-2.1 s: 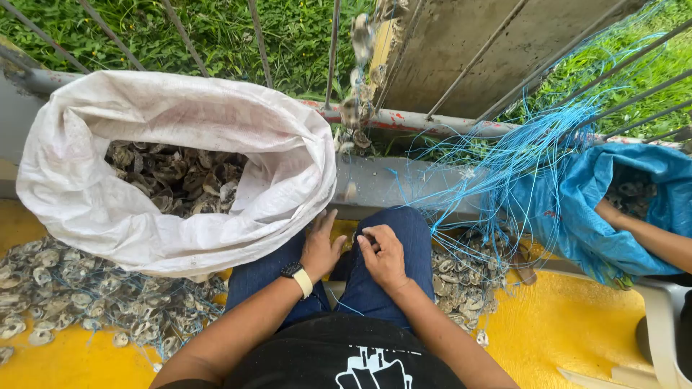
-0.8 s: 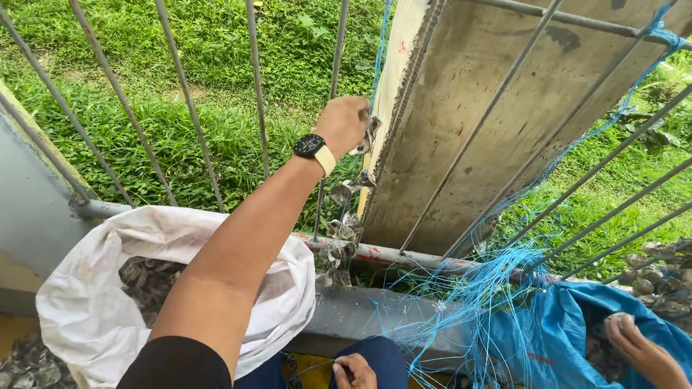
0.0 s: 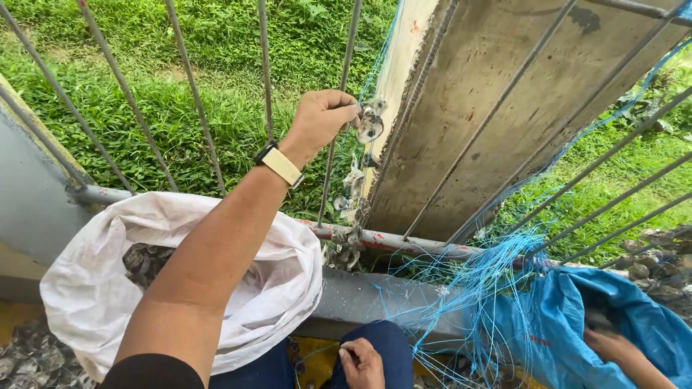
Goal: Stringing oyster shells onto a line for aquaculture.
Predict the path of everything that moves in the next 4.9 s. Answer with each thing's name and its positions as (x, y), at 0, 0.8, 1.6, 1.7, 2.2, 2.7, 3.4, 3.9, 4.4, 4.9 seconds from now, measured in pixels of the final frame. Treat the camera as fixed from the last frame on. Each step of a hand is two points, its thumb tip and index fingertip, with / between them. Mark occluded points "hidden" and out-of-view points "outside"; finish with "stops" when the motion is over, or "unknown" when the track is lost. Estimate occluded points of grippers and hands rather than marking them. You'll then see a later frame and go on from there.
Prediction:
blue nylon line: (368, 86) (378, 99) (356, 183) (338, 179) (258, 371) (307, 365) (352, 349) (342, 354) (341, 353) (323, 303)
left hand: (357, 109)/(358, 112) (367, 123)/(371, 129) (332, 251)/(336, 252) (289, 270)/(295, 274) (243, 385)/outside (283, 362)/(281, 362) (150, 272)/(153, 271) (159, 269)/(156, 264) (160, 272)/(157, 266) (238, 297)/(240, 289)
right hand: (343, 348)/(345, 345) (395, 60)/(387, 63) (412, 236)/(404, 241) (444, 285)/(438, 286) (424, 381)/(434, 356) (346, 377)/(347, 371) (368, 366)/(365, 359) (357, 368)/(357, 364) (351, 367)/(352, 362) (318, 339)/(318, 334)

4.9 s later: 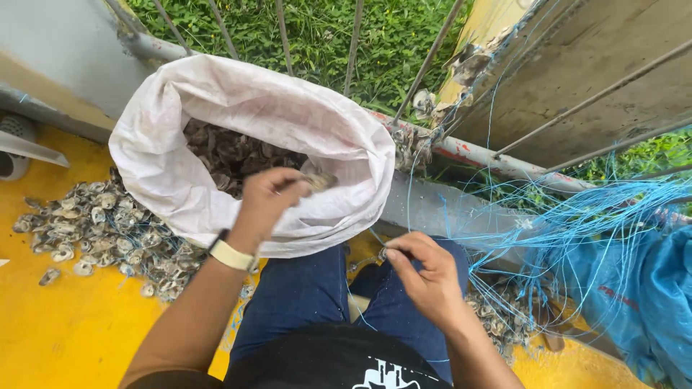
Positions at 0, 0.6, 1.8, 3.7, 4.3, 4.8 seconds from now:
blue nylon line: (409, 221) (442, 221) (432, 224) (482, 170) outside outside
mottled grey oyster shell: (317, 180) (381, 214) (413, 228) outside outside outside
left hand: (303, 187)/(306, 178) (373, 222)/(374, 216) (419, 239)/(432, 198) outside outside outside
right hand: (391, 254)/(390, 248) (404, 249)/(405, 245) (439, 237)/(435, 220) (461, 328)/(462, 323) outside outside

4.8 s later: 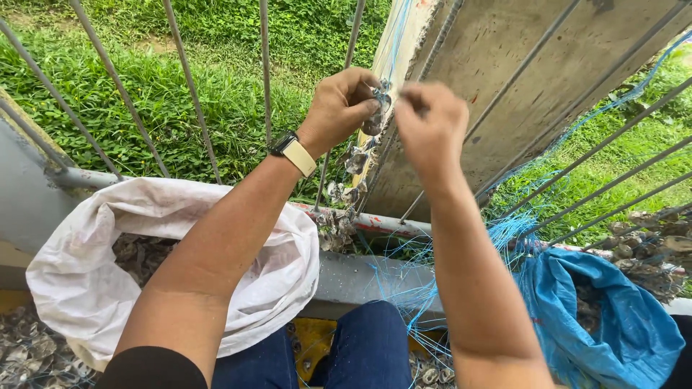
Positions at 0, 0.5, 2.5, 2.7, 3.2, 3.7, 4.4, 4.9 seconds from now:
blue nylon line: (391, 108) (354, 265) (407, 318) (406, 319) (401, 299) (385, 305) (380, 297) (337, 296)
left hand: (374, 104)/(375, 88) (374, 99)/(372, 89) (153, 266)/(154, 267) (154, 262)/(155, 264) (153, 258)/(154, 259) (152, 259)/(146, 256) (150, 263)/(148, 262) (270, 282)/(267, 275)
right hand: (400, 103)/(403, 92) (346, 371)/(347, 370) (473, 370)/(470, 364) (463, 376)/(463, 361) (448, 372)/(450, 361) (425, 370)/(426, 359) (421, 369)/(421, 357) (353, 316)/(354, 307)

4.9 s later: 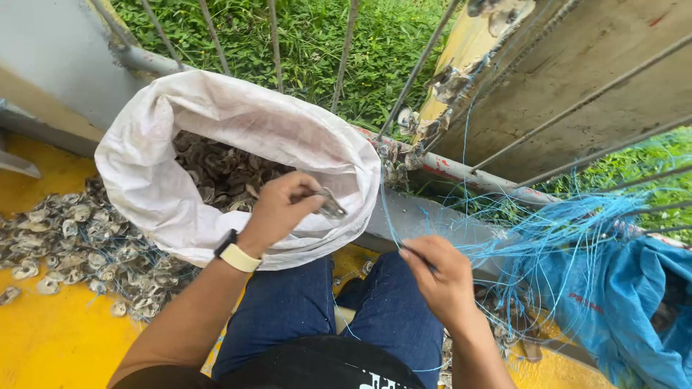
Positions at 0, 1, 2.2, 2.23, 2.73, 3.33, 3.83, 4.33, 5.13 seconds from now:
blue nylon line: (391, 229) (388, 225) (414, 235) (413, 232) (432, 209) (480, 150) (466, 106) (448, 129) (394, 195)
flat grey oyster shell: (329, 203) (375, 231) (399, 159) (401, 155) (439, 80) (436, 101) (442, 130) (437, 100) (443, 106)
left hand: (319, 199)/(317, 191) (364, 223)/(371, 215) (399, 189)/(418, 181) (402, 180)/(420, 172) (434, 77)/(445, 67) (434, 92)/(445, 86) (444, 126)/(448, 98) (441, 107)/(440, 90) (450, 96)/(450, 90)
right hand: (405, 254)/(407, 244) (396, 248)/(397, 238) (423, 311)/(427, 302) (420, 315)/(424, 306) unknown

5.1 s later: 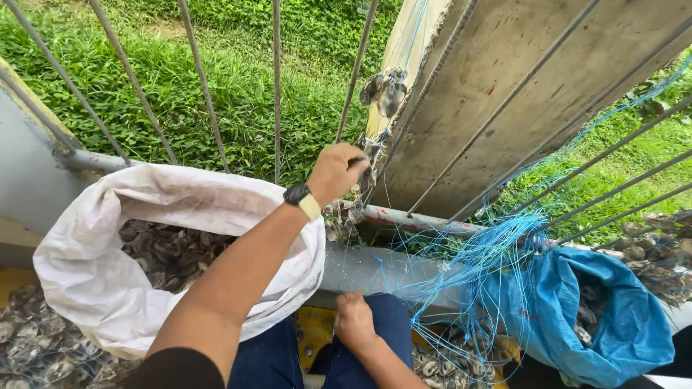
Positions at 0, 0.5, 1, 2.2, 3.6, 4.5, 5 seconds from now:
blue nylon line: (346, 254) (362, 307) (356, 276) (337, 296) (344, 289) (332, 285) (336, 295)
flat grey oyster shell: (364, 175) (365, 153) stops
small cream oyster shell: hidden hidden hidden hidden hidden (221, 270) (306, 295)
left hand: (367, 167)/(367, 163) (360, 163)/(356, 137) (144, 246)/(145, 241) (163, 240)/(163, 236) (163, 222)/(152, 214) (220, 263)/(223, 255) (309, 288)/(314, 281)
right hand: (344, 309)/(342, 308) (396, 359)/(405, 342) (393, 328)/(391, 318) (373, 328)/(377, 321) (355, 325)/(357, 321) (343, 314)/(342, 307) (349, 324)/(346, 316)

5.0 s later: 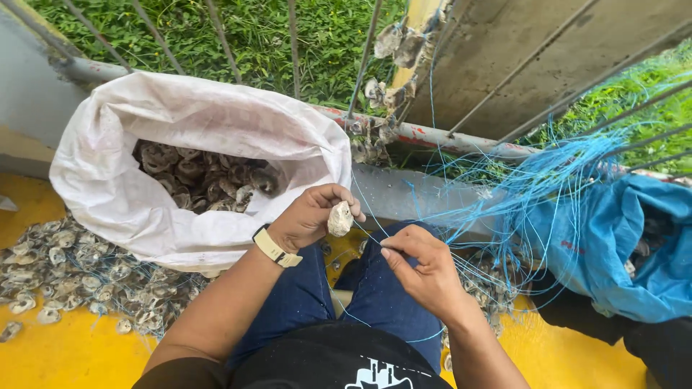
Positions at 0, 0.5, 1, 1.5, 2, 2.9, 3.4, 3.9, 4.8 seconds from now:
blue nylon line: (373, 221) (381, 223) (376, 209) (387, 227) (411, 230) (412, 148) (410, 150) (389, 223) (398, 214)
small cream oyster shell: (339, 218) (366, 234) (385, 233) (389, 233) (386, 159) (399, 188) (399, 188) (397, 182) (388, 104)
left hand: (343, 212)/(349, 204) (365, 226)/(374, 212) (380, 230)/(384, 186) (391, 235)/(399, 195) (380, 169)/(395, 157) (396, 178)/(393, 156) (394, 180)/(395, 169) (393, 176)/(395, 156) (391, 112)/(386, 104)
right hand: (386, 253)/(384, 244) (394, 248)/(393, 237) (383, 242)/(384, 211) (397, 238)/(398, 234) (427, 286)/(430, 276) (428, 164)/(427, 159) (412, 166)/(419, 155) (384, 275)/(386, 276) (404, 261)/(411, 248)

